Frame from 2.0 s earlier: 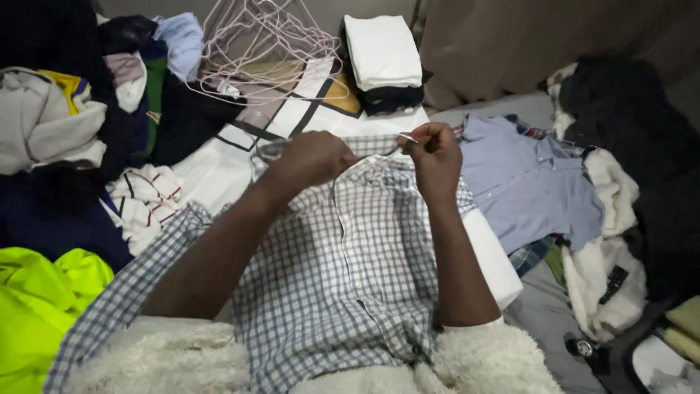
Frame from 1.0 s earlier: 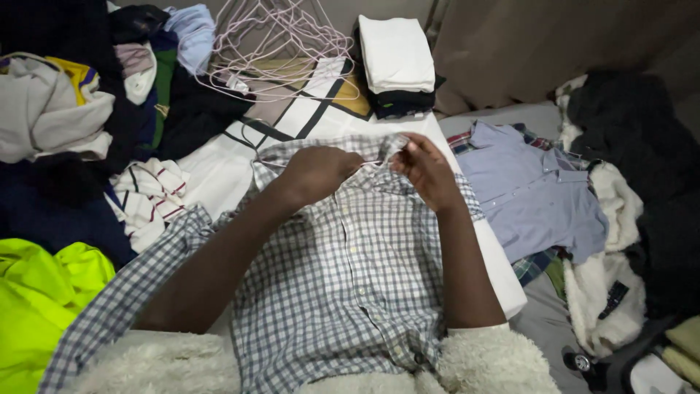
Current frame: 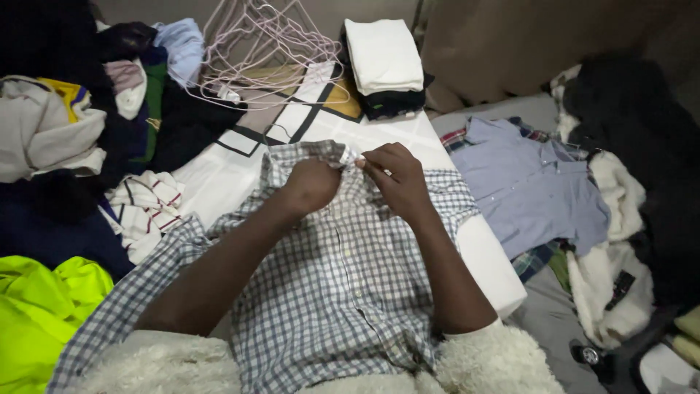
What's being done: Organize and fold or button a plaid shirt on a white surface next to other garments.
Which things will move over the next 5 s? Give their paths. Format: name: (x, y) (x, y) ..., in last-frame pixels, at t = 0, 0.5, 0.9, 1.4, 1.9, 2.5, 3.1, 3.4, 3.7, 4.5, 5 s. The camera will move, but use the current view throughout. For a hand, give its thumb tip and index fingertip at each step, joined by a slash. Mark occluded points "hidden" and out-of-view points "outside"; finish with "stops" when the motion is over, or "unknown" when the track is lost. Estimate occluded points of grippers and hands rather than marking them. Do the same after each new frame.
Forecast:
white and grey plaid shirt: (337, 267) (337, 258) (340, 254) (333, 248) (328, 249) (325, 256) (340, 250) (342, 251) (338, 260) (354, 253) (352, 261)
pink wire hanger: hidden hidden hidden hidden hidden (298, 118) (282, 134) (277, 140) (271, 146) hidden hidden
left hand: (331, 181)/(325, 184) (255, 138)/(255, 135) (264, 207)/(247, 200) (238, 193)/(237, 188) (239, 199)/(235, 181) (227, 184)/(207, 167) (287, 124)/(280, 133) (276, 126)/(270, 127) (277, 145)/(265, 147) (337, 122)/(322, 122) (340, 132)/(325, 136)
right hand: (358, 164)/(362, 158) (404, 143)/(403, 139) (400, 176)/(401, 161) (375, 136)/(376, 126) (304, 98)/(302, 118) (301, 84)/(298, 101) (380, 117)/(379, 111) (397, 185)/(404, 166) (426, 174)/(428, 173) (434, 183)/(426, 173) (428, 188)/(421, 181)

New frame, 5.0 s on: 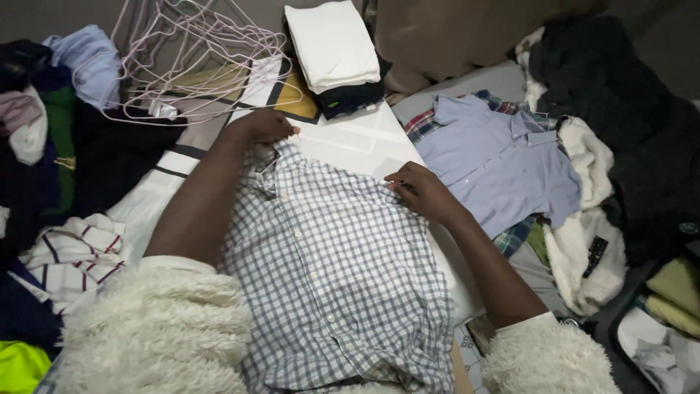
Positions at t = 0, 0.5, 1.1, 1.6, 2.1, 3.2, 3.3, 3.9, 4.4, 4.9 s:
white and grey plaid shirt: (328, 271) (327, 261) (332, 259) (329, 251) (340, 243) (324, 248) (322, 250) (325, 257) (316, 263) (313, 264)
pink wire hanger: hidden (255, 90) hidden hidden (269, 55) (254, 62) (256, 63) hidden hidden hidden
left hand: (296, 132)/(280, 138) (270, 84)/(269, 86) (303, 104)/(288, 99) (285, 74)/(280, 92) (271, 43)/(265, 73) (263, 52)/(255, 77) (266, 50)/(264, 75) (269, 90)/(258, 83) (211, 188)/(195, 191) (213, 161)/(203, 166)
right hand: (395, 187)/(387, 180) (388, 198)/(388, 187) (367, 217)/(366, 209) (366, 249)/(358, 232) (409, 161)/(422, 146) (319, 136)/(323, 141) (316, 144)/(321, 145) (335, 146)/(341, 142) (361, 147)/(365, 139) (349, 144)/(353, 131)

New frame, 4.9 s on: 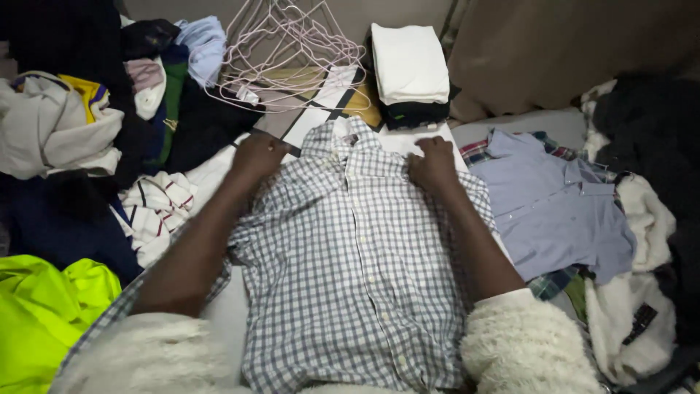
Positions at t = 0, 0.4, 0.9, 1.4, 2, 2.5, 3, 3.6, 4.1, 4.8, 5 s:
left hand: (288, 148)/(277, 151) (324, 135)/(303, 129) (308, 158)/(309, 154) (326, 139)/(304, 135) (313, 141)/(304, 147) (300, 144)/(299, 151) (304, 153)/(309, 151) (305, 146)/(310, 147) (300, 154)/(303, 160) (315, 158)/(316, 145) (303, 149)/(305, 144)
right hand: (411, 157)/(418, 145) (341, 136)/(346, 125) (334, 140)/(331, 120) (359, 143)/(378, 129) (379, 148)/(387, 135) (383, 145)/(382, 145) (370, 149)/(375, 153) (377, 136)/(377, 154) (386, 144)/(389, 152) (377, 152)/(379, 144) (383, 144)/(382, 135)

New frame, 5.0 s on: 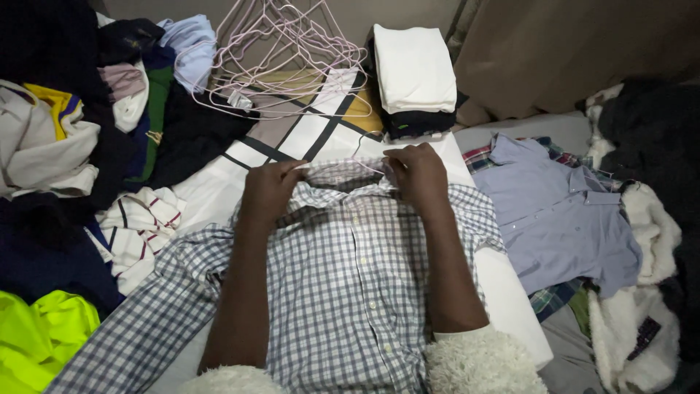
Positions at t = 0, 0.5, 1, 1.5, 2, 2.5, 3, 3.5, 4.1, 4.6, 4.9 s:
left hand: (301, 170)/(304, 163) (308, 161)/(305, 158) (368, 195)/(366, 187) (366, 192)/(357, 175) (359, 192)/(362, 182) (359, 143)/(351, 154) (316, 126)/(317, 132) (284, 164)/(282, 148) (296, 176)/(291, 172) (314, 169)/(318, 155) (315, 176)/(321, 170)
right hand: (389, 165)/(388, 155) (386, 163)/(391, 162) (397, 160)/(393, 160) (381, 165)/(380, 149) (360, 171)/(375, 168) (353, 192)/(360, 190) (385, 166)/(383, 166) (323, 191)/(326, 172) (350, 171)/(347, 165) (336, 182)/(344, 165) (333, 183)/(336, 174)

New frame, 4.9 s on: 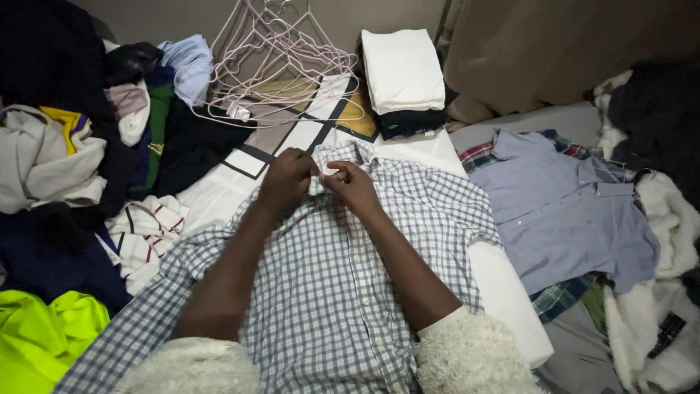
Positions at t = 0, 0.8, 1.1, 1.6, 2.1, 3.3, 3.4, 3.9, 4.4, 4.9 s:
left hand: (306, 173)/(311, 167) (314, 148)/(307, 143) (313, 147)/(309, 155) (320, 153)/(321, 158) (321, 155)/(317, 157) (323, 163)/(311, 168) (330, 179)/(318, 168) (315, 155)/(308, 166) (319, 161)/(325, 143) (326, 182)/(320, 175)
right hand: (323, 178)/(327, 170) (324, 191)/(330, 193) (331, 180)/(335, 182) (338, 180)/(337, 180) (337, 184)/(350, 191) (332, 203)/(345, 204) (332, 191)/(344, 203) (336, 193)/(351, 199) (333, 179)/(336, 179) (335, 183)/(338, 169)

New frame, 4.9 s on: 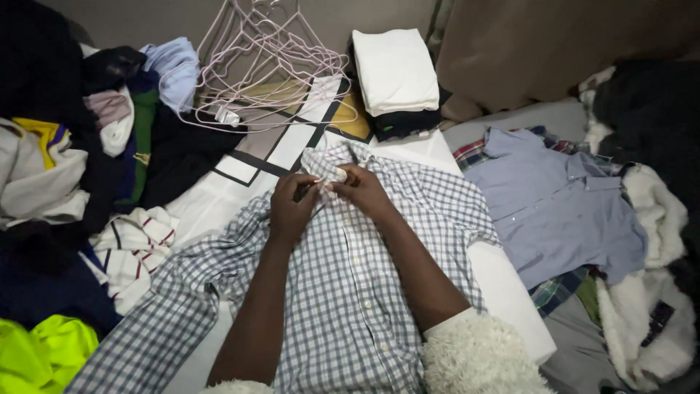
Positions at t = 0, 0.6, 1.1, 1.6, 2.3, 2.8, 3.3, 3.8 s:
right hand: (330, 188)/(333, 173) (332, 182)/(336, 168) (330, 179)/(341, 162) (326, 183)/(346, 167) (327, 184)/(340, 153) (331, 179)/(333, 154) (332, 179)/(326, 165) (329, 182)/(329, 172)

